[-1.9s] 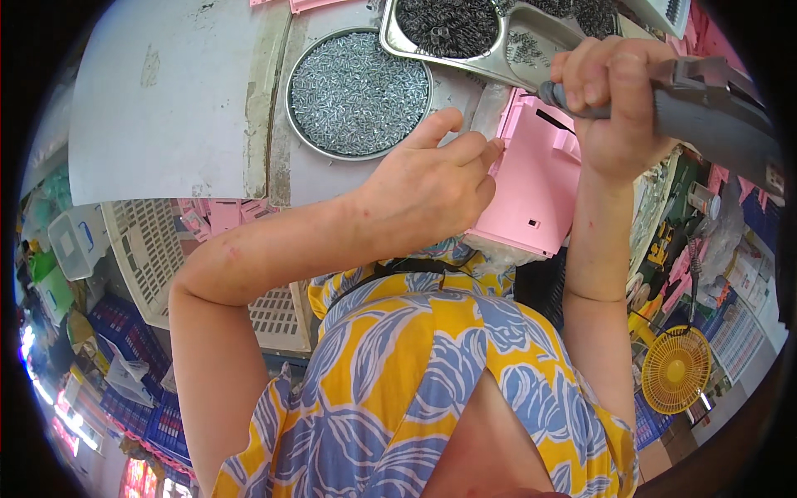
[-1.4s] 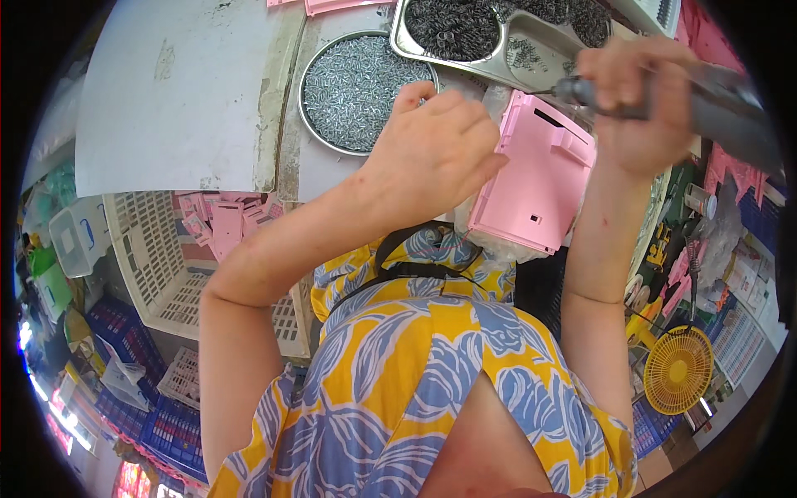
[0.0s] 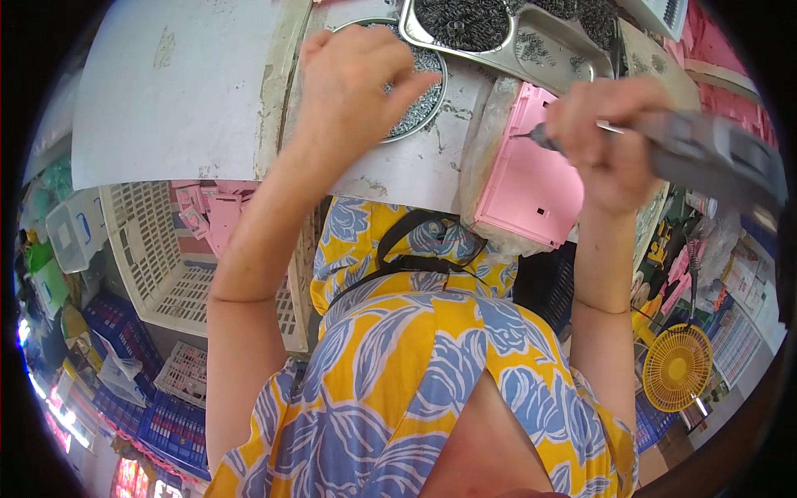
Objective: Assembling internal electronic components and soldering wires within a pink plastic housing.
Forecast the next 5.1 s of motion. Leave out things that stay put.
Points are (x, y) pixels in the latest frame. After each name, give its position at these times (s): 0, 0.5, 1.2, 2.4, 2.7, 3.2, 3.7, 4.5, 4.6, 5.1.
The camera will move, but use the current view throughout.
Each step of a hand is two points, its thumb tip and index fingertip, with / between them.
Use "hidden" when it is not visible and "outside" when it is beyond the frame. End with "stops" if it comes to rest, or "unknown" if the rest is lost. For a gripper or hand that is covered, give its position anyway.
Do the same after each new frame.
gray electric screwdriver: (673, 147) (677, 242) (625, 309) (736, 223) (734, 218) (737, 237) (736, 225) hidden hidden hidden
open pink housing with circuit board: hidden hidden hidden hidden hidden hidden hidden (575, 234) (570, 212) (572, 185)
left hand: (425, 79)/(400, 73) (499, 191)/(503, 178) (531, 134)/(545, 113) (209, 162)/(200, 150) unknown
right hand: (636, 154)/(615, 113) (697, 336)/(678, 248) (534, 316)/(547, 262) (742, 265)/(737, 184) (728, 234)/(730, 170) (727, 244)/(728, 190) (727, 225)/(738, 187) (607, 192)/(580, 167) (600, 187)/(593, 163) (606, 189)/(604, 169)

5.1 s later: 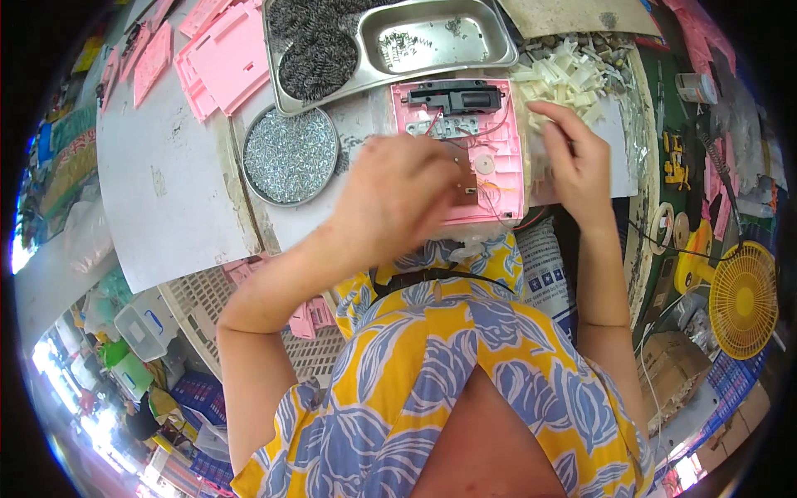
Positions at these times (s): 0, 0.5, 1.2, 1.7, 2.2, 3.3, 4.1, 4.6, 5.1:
white plastic latch: hidden hidden hidden hidden hidden hidden (571, 101) (592, 113) (501, 167)
left hand: (442, 199)/(450, 176) (474, 252)/(493, 238) (415, 275)/(413, 264) (425, 232)/(424, 220) (427, 238)/(424, 228) (414, 233)/(419, 219) (423, 93)/(424, 83) (448, 5)/(441, 4) (473, 182)/(486, 180)
right hand: (545, 128)/(532, 109) (539, 245)/(523, 190) (429, 229)/(433, 218) (533, 125)/(533, 103) unknown

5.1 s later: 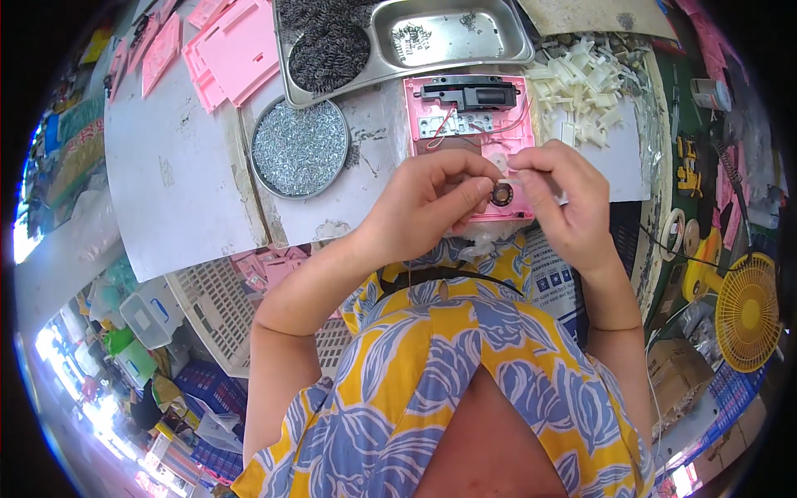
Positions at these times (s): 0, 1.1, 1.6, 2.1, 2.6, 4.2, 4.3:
white plastic latch: (513, 168) (529, 163) (516, 160) (512, 164) stops
left hand: (484, 182)/(497, 180) (471, 208)/(477, 185) (475, 204)/(480, 182) (470, 203)/(477, 181) (465, 201)/(494, 171) (639, 23)/(635, 16) (633, 11)/(630, 5)
right hand: (524, 175)/(519, 163) (540, 176)/(539, 152) (530, 172)/(527, 152) (523, 175)/(520, 155) (551, 156)/(546, 135) (646, 167)/(643, 134) (647, 169)/(643, 136)

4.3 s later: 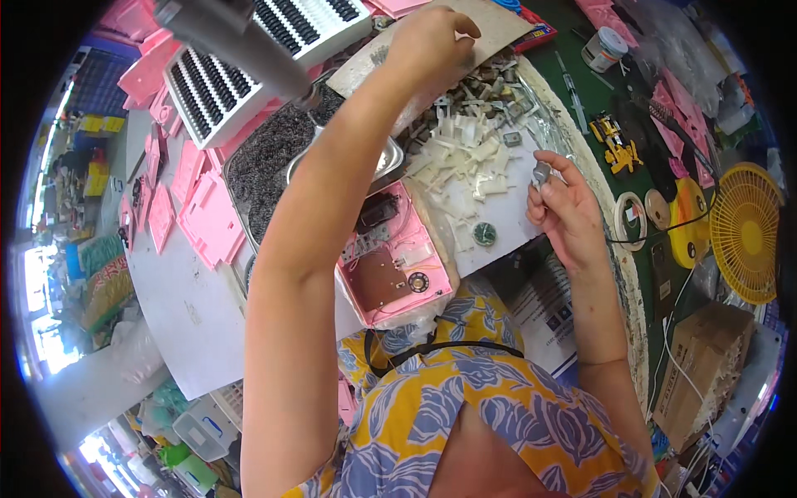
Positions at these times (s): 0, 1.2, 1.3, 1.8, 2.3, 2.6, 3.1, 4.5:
small gray metal solenoid: (542, 172) (492, 228) (490, 229) (480, 237) (419, 267) (419, 265) (414, 265) (400, 285)
left hand: (470, 40)/(468, 35) (392, 216)/(395, 203) (387, 243)/(389, 232) (377, 280)/(379, 270) (391, 297)/(389, 284) (384, 291)/(385, 281) (388, 292)/(390, 286) (394, 299)/(378, 291)
right hand: (545, 189)/(535, 157) (497, 236)/(484, 210) (495, 236)/(483, 213) (485, 253)/(470, 213) (427, 284)/(402, 248) (426, 277)/(402, 241) (419, 277)/(396, 242) (409, 292)/(395, 257)

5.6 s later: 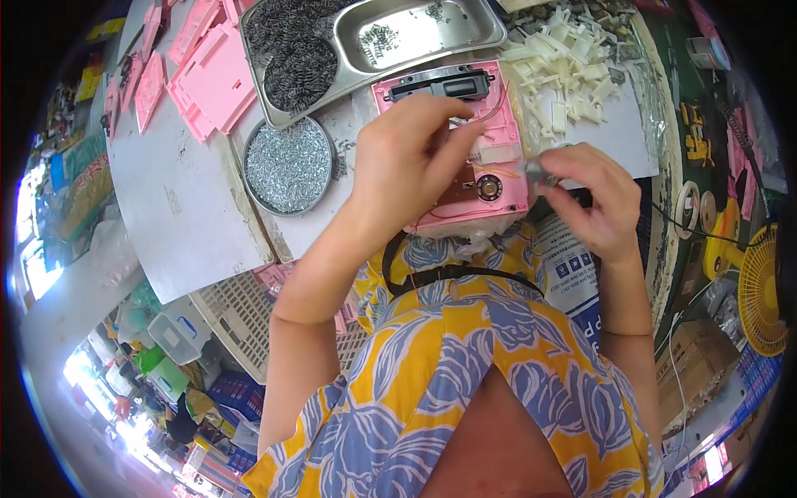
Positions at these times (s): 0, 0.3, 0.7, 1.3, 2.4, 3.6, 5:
small gray metal solenoid: (538, 171) (566, 148) (496, 119) (493, 116) (487, 119) (497, 116) (497, 116)
black soldering iron: hidden hidden hidden hidden hidden (744, 153) (590, 183)
left hand: (474, 132)/(464, 121) (484, 146)/(471, 139) (422, 134)/(416, 127) (439, 121)/(430, 114) (463, 137)/(463, 118) (465, 126)/(468, 117) (492, 127)/(486, 115)
right hand: (541, 188)/(544, 163) (569, 157)/(570, 127) (510, 127)/(508, 103) (512, 120)/(508, 102) (498, 132)/(499, 123) (752, 167)/(749, 166) (576, 186)/(590, 168)

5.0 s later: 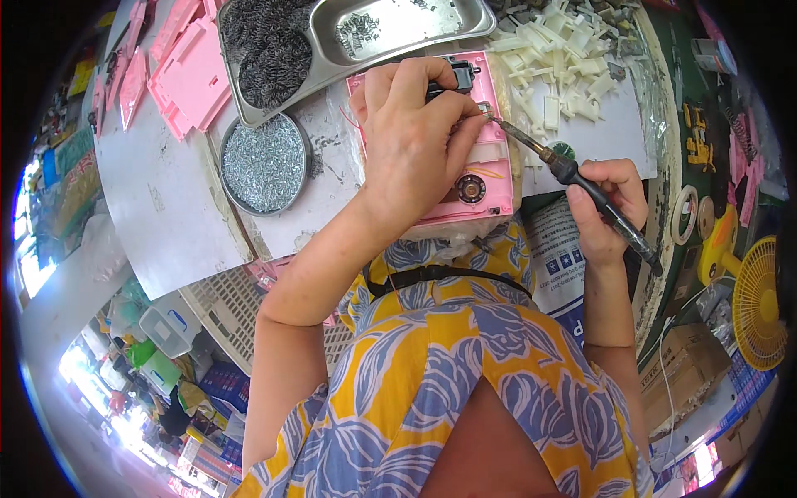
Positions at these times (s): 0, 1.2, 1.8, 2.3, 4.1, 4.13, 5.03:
black soldering iron: (583, 187) (600, 182) (580, 178) (574, 180) (489, 68) (485, 65) (489, 74)
left hand: (477, 123)/(471, 110) (480, 126)/(469, 118) (484, 116)/(472, 110) (482, 112)/(470, 110) (438, 111)/(438, 104) (436, 112)/(436, 104) (436, 114)/(423, 102)
right hand: (568, 189)/(584, 170) (589, 190)/(608, 172) (565, 186)/(585, 167) (555, 186)/(574, 165) (460, 107)/(458, 30) (456, 105)/(452, 28) (454, 103)/(455, 36)

